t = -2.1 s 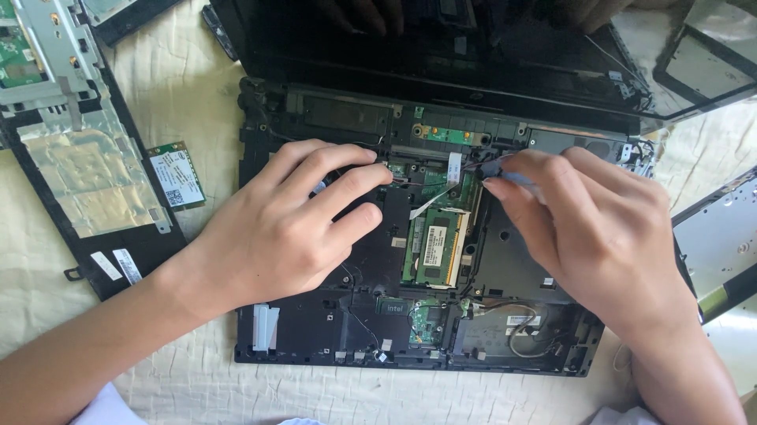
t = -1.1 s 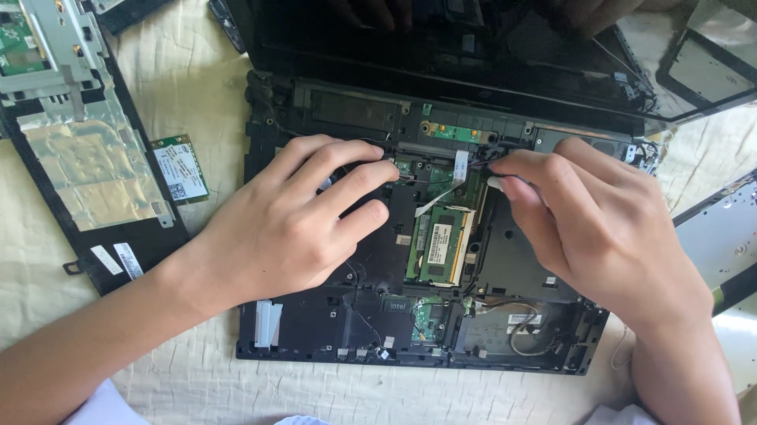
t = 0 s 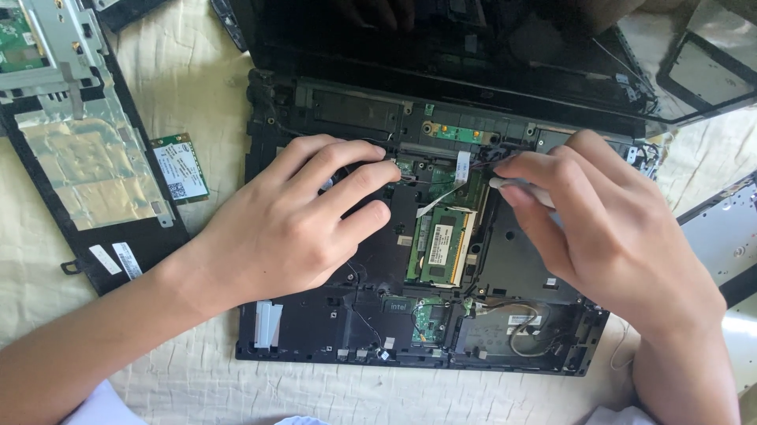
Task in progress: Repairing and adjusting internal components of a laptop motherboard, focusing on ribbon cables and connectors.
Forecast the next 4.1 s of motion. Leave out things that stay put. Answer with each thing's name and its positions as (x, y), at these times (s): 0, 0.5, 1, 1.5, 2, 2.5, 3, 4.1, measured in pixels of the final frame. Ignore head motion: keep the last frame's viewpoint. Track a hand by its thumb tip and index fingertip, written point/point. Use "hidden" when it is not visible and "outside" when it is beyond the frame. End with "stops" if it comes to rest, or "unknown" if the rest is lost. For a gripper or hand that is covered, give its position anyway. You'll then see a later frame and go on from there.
white-handled screwdriver: (535, 194) (518, 196) (512, 194) (534, 192) (541, 194) (540, 195) (532, 194) (535, 191)
right hand: (510, 183)/(524, 176) (487, 196)/(511, 176) (496, 188)/(505, 162) (518, 188)/(519, 168) (514, 175)/(520, 163) (507, 179)/(517, 160) (518, 187)/(510, 158) (522, 177)/(516, 167)

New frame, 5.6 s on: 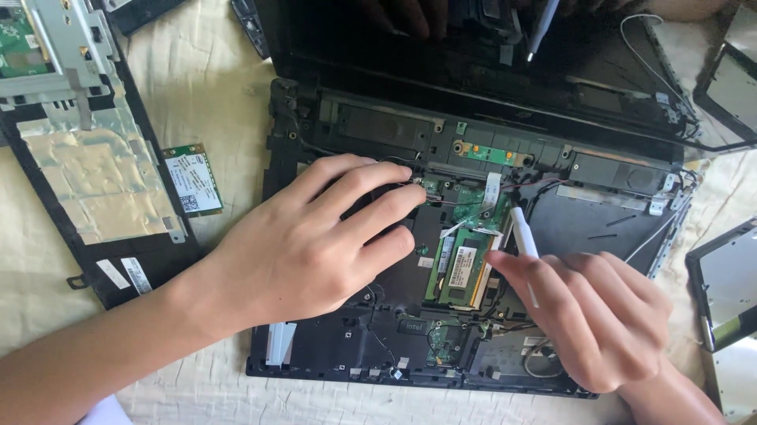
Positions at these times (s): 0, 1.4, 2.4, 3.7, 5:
white-handled screwdriver: (525, 246) (512, 222) (520, 242) (508, 251) (524, 259)
right hand: (505, 252)/(528, 260) (486, 242)/(487, 230) (513, 240)/(502, 243) (495, 257)/(479, 244) (510, 259)/(525, 269)

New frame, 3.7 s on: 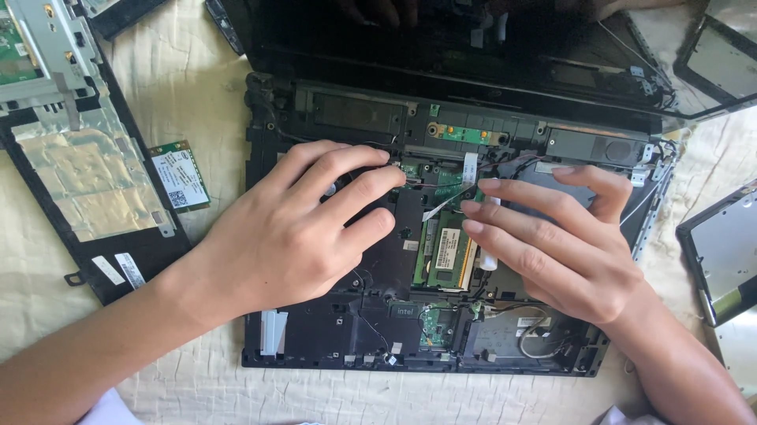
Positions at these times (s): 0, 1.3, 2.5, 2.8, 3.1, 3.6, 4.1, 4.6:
white-handled screwdriver: (490, 230) (509, 238) (538, 194) (544, 190) (538, 187) (530, 203) (487, 225) (496, 206)
left hand: (369, 221)/(373, 212) (367, 220)/(372, 213) (368, 215)/(370, 211) (368, 215)/(373, 211) (368, 217)/(375, 210) (364, 217)/(369, 214) (390, 244)/(447, 237) (378, 244)/(430, 222)
right hand: (478, 237)/(461, 224) (495, 239)/(508, 248) (515, 201)/(560, 195) (530, 195)/(561, 183) (583, 177)/(577, 208) (531, 206)/(550, 196) (484, 232)/(496, 228) (502, 216)/(508, 211)

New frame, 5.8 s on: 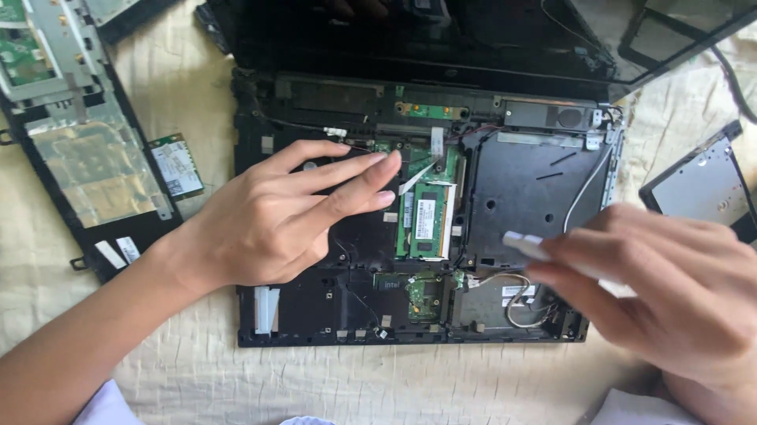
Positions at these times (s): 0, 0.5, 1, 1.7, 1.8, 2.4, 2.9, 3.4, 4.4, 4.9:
white-handled screwdriver: (532, 247) (466, 247) (456, 242) (450, 236) (455, 237) (451, 231) (463, 237) (466, 244) (460, 231) (461, 227)
left hand: (323, 213)/(389, 170) (354, 258)/(395, 182) (358, 256)/(387, 183) (361, 248)/(384, 177) (360, 246)/(384, 177) (357, 214)/(382, 182) (345, 206)/(378, 188) (340, 205)/(378, 184) (360, 226)/(383, 209) unknown
right hand: (538, 258)/(555, 258) (475, 267)/(468, 250) (461, 249)/(441, 229) (452, 242)/(465, 225) (474, 259)/(435, 237) (444, 253)/(452, 226) (466, 244)/(438, 223) (461, 252)/(429, 242) (458, 243)/(436, 222) (475, 245)/(460, 227)

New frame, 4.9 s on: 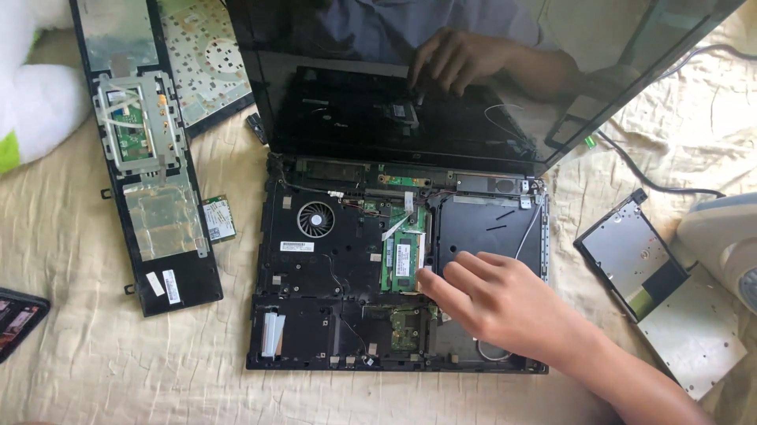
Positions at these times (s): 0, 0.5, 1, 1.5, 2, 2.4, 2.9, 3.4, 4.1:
white-handled screwdriver: (428, 273) (432, 277) (425, 277) (416, 278) (437, 264) (435, 265) (436, 266) (418, 268) (410, 269)
right hand: (441, 288)/(426, 270) (442, 290)/(428, 271) (419, 280)/(402, 247) (423, 276)/(419, 272) (441, 253)/(428, 248) (443, 253)/(428, 252) (446, 253)/(430, 254) (436, 258)/(420, 262) (420, 257)/(417, 266)

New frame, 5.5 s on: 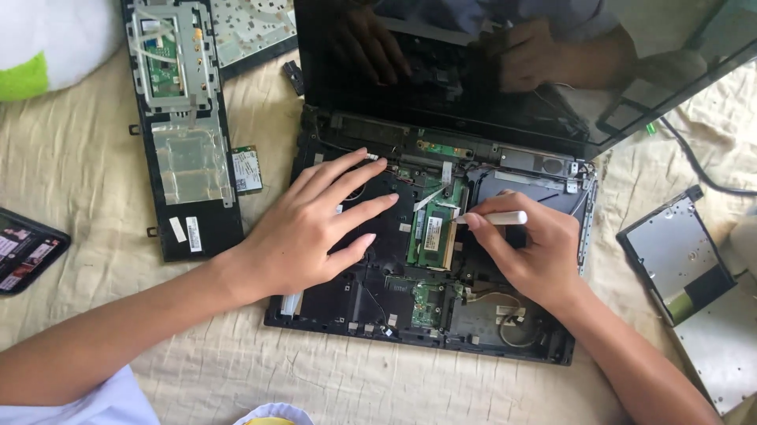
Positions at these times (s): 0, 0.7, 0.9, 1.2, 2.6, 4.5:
black smartphone: (26, 249) (26, 249) (26, 249) (26, 249) outside (111, 113)
left hand: (367, 237)/(393, 196) (368, 237)/(394, 196) (369, 237)/(394, 196) (370, 238)/(395, 197) outside (67, 39)/(32, 83)

